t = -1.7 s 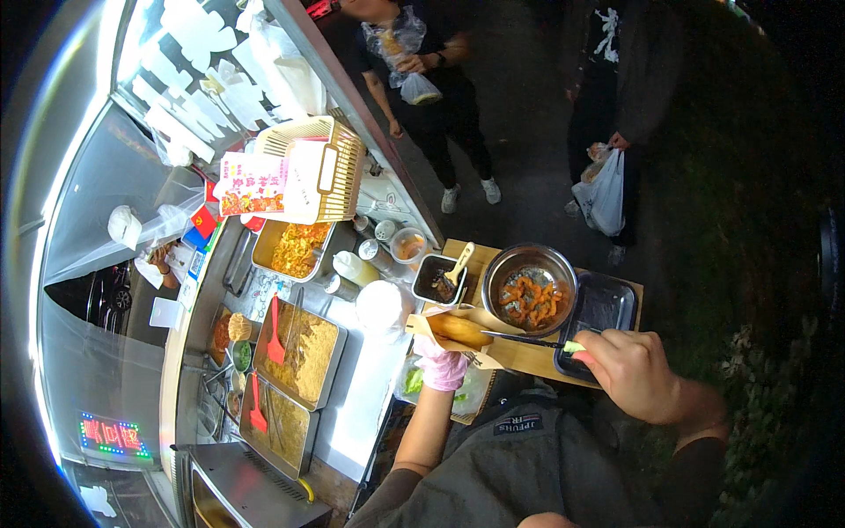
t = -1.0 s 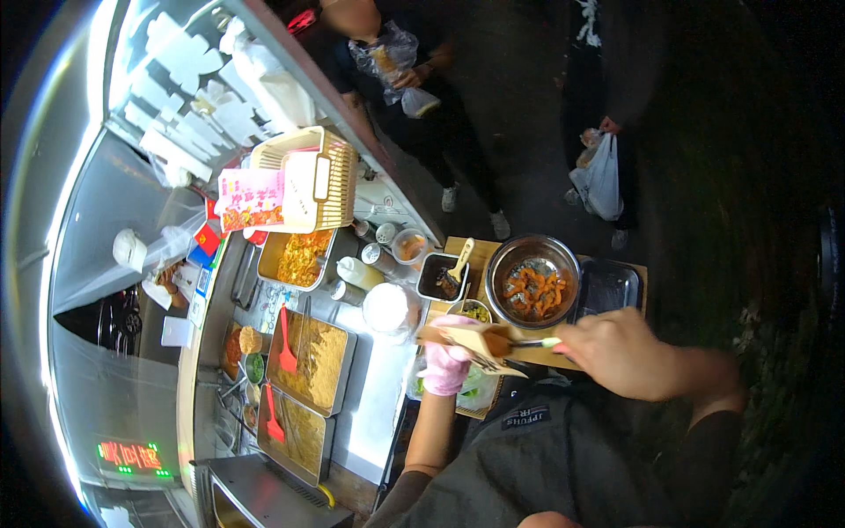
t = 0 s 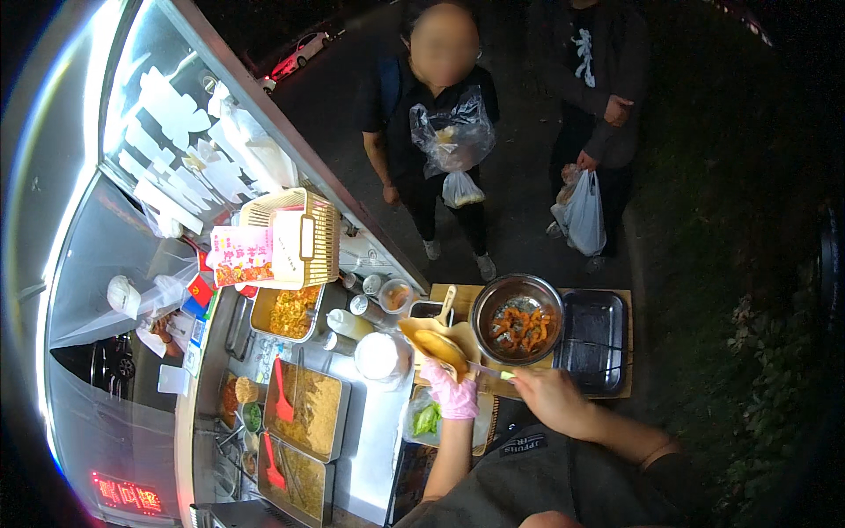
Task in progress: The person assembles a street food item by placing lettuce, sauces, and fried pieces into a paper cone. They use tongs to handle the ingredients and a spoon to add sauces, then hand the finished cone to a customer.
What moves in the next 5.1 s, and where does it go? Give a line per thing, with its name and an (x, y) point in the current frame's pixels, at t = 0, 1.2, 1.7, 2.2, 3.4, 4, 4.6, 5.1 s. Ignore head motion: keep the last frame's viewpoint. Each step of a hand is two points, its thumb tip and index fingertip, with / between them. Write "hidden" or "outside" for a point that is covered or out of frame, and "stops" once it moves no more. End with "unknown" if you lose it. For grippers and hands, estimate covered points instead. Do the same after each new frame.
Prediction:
bun in brown paper cone: (440, 346) (460, 361) (435, 293) (446, 272) (436, 321) (483, 313) (473, 318) (466, 314)
knife with light green handle: (494, 372) (496, 329) (612, 320) (596, 320) hidden hidden hidden hidden
metal tongs with black grips: (597, 356) (597, 356) (597, 356) (597, 356) (508, 319) (517, 308) (492, 312) (481, 317)
left hand: (464, 356)/(432, 340) (452, 357)/(441, 337) (409, 301)/(420, 278) (421, 283)/(429, 265) (411, 342)/(420, 299) (472, 309)/(451, 282) (428, 318)/(464, 290) (422, 318)/(457, 288)
right hand: (515, 384)/(518, 378) (530, 322)/(520, 313) (629, 323)/(628, 320) (610, 349)/(611, 328) (561, 325)/(546, 300) (558, 307)/(540, 290) (543, 298)/(529, 285) (536, 308)/(511, 295)

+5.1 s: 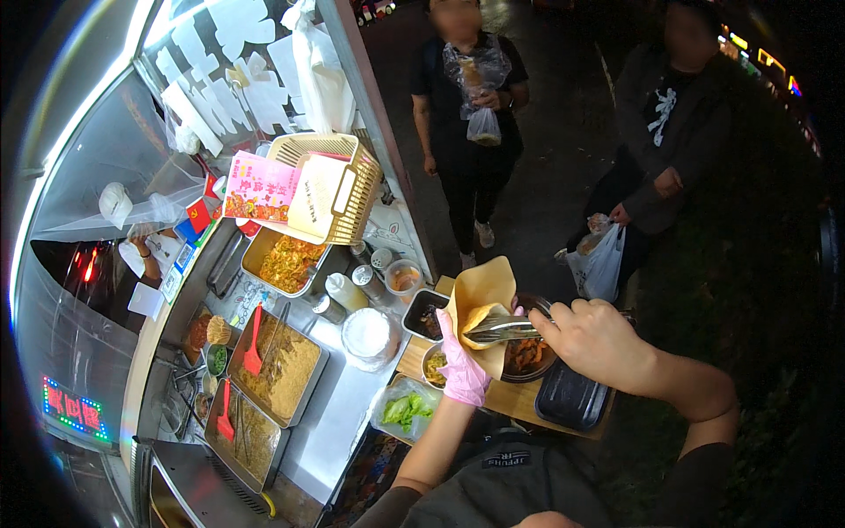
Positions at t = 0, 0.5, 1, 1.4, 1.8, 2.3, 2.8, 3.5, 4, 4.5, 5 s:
bun in brown paper cone: (482, 317) (484, 315) (467, 294) (433, 273) (433, 258) (397, 248) (392, 344) (386, 365) (402, 348) (393, 356) (413, 338)
metal tongs with black grips: (511, 327) (512, 320) (593, 383) (574, 398) stops
sauce brush with cream handle: (454, 302) (454, 302) (454, 302) (454, 302) (454, 302) (454, 302) (454, 302) (443, 304) (443, 307) (457, 304) (420, 307)
left hand: (437, 308)/(479, 288) (438, 305)/(479, 285) (420, 296)/(460, 270) (383, 298)/(409, 246) (389, 297)/(396, 249) (367, 288)/(365, 240) (355, 355)/(387, 324) (360, 373)/(390, 342) (370, 355)/(395, 332) (360, 365)/(383, 339) (372, 339)/(402, 319)
right hand: (563, 333)/(543, 312) (563, 323)/(548, 304) (609, 394)/(613, 370) (595, 405)/(593, 384) (588, 393)/(590, 362) (578, 389)/(580, 361) (605, 382)/(613, 350) (455, 291)/(456, 293) (464, 296)/(459, 304) (495, 292)/(489, 297) (477, 305)/(463, 301)

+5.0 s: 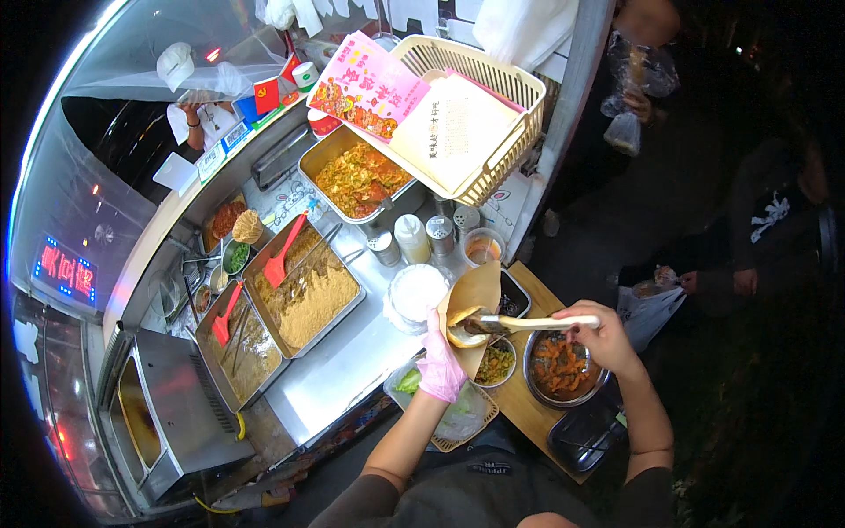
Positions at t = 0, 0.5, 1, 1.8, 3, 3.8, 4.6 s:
bun in brown paper cone: (471, 321) (486, 316) (481, 306) (486, 303) (338, 333) (421, 337) (470, 347)
metal tongs with black grips: (588, 444) (588, 444) (588, 444) (588, 444) (588, 444) (588, 444) (566, 374)
sauce brush with cream handle: (531, 323) (521, 368) (523, 367) (522, 366) (515, 294) (519, 301) (519, 301)
left hand: (428, 306)/(466, 295) (446, 294)/(492, 287) (443, 286)/(490, 279) (448, 290)/(494, 283) (303, 341)/(340, 303) (387, 329)/(429, 311) (441, 335)/(482, 323)
right hand: (566, 328)/(553, 317) (531, 381)/(520, 363) (522, 379)/(516, 360) (523, 372)/(516, 353) (532, 282)/(536, 277) (594, 460)/(612, 435) (578, 389)/(593, 367)

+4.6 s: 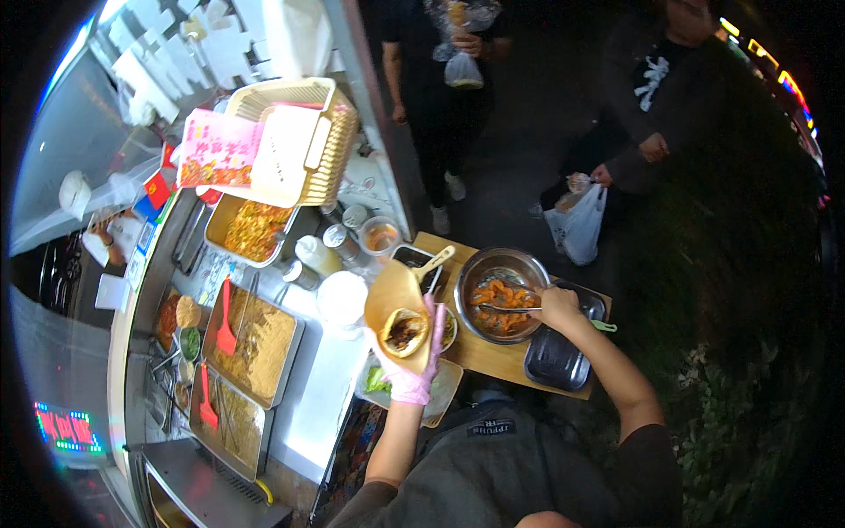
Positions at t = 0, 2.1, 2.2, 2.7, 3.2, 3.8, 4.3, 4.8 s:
bun in brown paper cone: (401, 323) hidden hidden (331, 414) (333, 412) (336, 401) (335, 415) (340, 411)
metal tongs with black grips: (512, 309) (419, 378) (420, 377) (420, 368) (407, 355) (421, 370) (392, 374) (401, 360)
green lettuce leaf: (378, 380) (378, 380) (378, 380) (378, 380) (357, 388) (383, 386) (374, 387) (370, 388)
right hand: (533, 317)/(537, 291) (440, 374)/(441, 366) (441, 375)/(443, 365) (432, 354)/(433, 355) (433, 341)/(429, 336) (437, 355)/(440, 355) (391, 355)/(394, 353) (427, 340)/(423, 337)

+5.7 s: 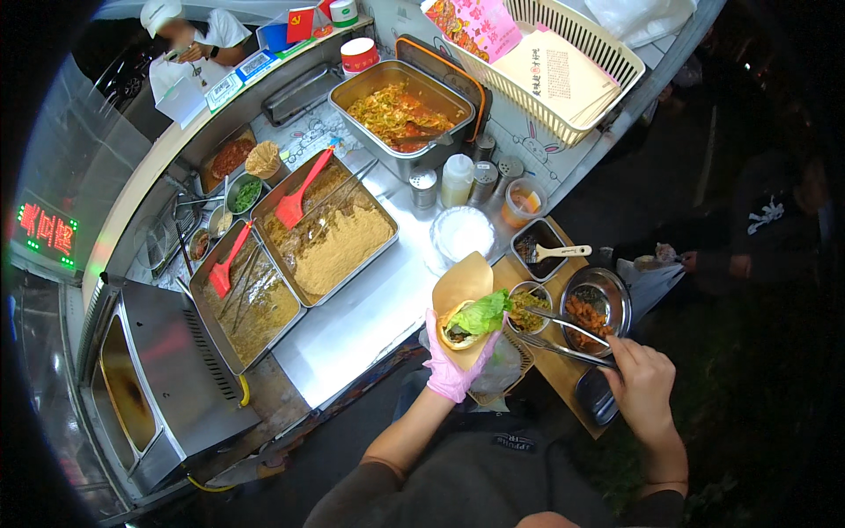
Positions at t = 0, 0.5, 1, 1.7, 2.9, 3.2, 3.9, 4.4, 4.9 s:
bun in brown paper cone: (462, 314) (434, 311) (361, 368) (318, 371) (217, 342) (211, 341) (207, 324) (203, 310) (188, 261)
metal tongs with black grips: (561, 335) (583, 331) (590, 355) (617, 385) hidden hidden hidden hidden hidden
green lettuce leaf: (482, 313) (510, 308) (469, 341) stops
small metal spoon: hidden hidden hidden hidden (228, 229) (230, 232) (237, 231) (232, 222) (195, 208)
left hand: (433, 310)/(474, 299) (397, 308)/(436, 295) (330, 375)/(359, 343) (285, 385)/(316, 342) (203, 350)/(214, 318) (197, 350)/(208, 320) (195, 341)/(204, 306) (192, 327)/(197, 293) (177, 283)/(182, 255)
right hand: (608, 368)/(612, 337) (618, 351)/(622, 331) (613, 379)/(621, 358) (620, 368)/(633, 350) (229, 218)/(233, 228) (234, 212)/(233, 223) (239, 211)/(239, 221) (238, 204)/(236, 212) (199, 185)/(199, 196)

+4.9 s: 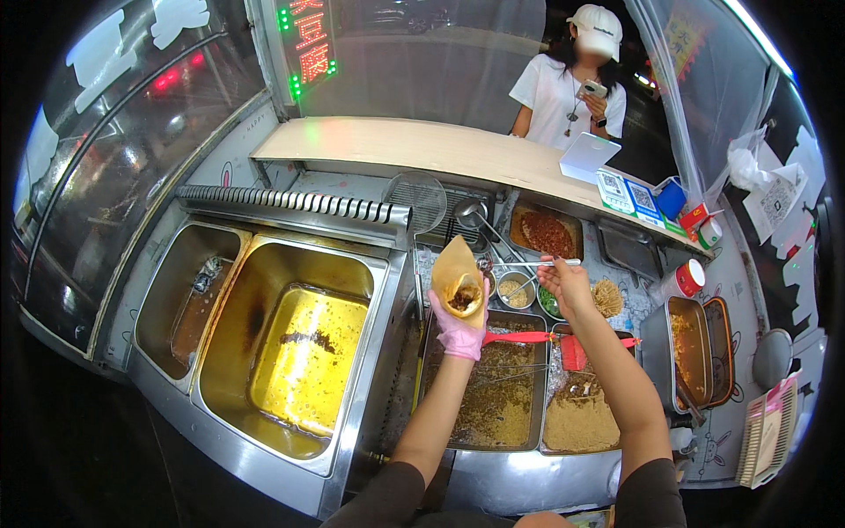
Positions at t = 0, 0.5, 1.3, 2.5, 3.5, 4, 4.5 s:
bun in brown paper cone: (459, 286) (472, 289) (485, 298) (471, 294) (591, 472) (611, 518) (580, 516)
small metal spoon: (526, 264) (526, 300) (529, 324) (530, 330) hidden hidden hidden
left hand: (427, 290)/(454, 270) (433, 284)/(469, 260) (450, 293)/(483, 274) (435, 292)/(461, 270) (592, 467)/(605, 465) (615, 513)/(622, 503) (571, 507)/(596, 501)
right hand: (554, 256)/(541, 260) (532, 290)/(525, 297) (526, 333)/(535, 329) (539, 324)/(539, 328) outside outside outside

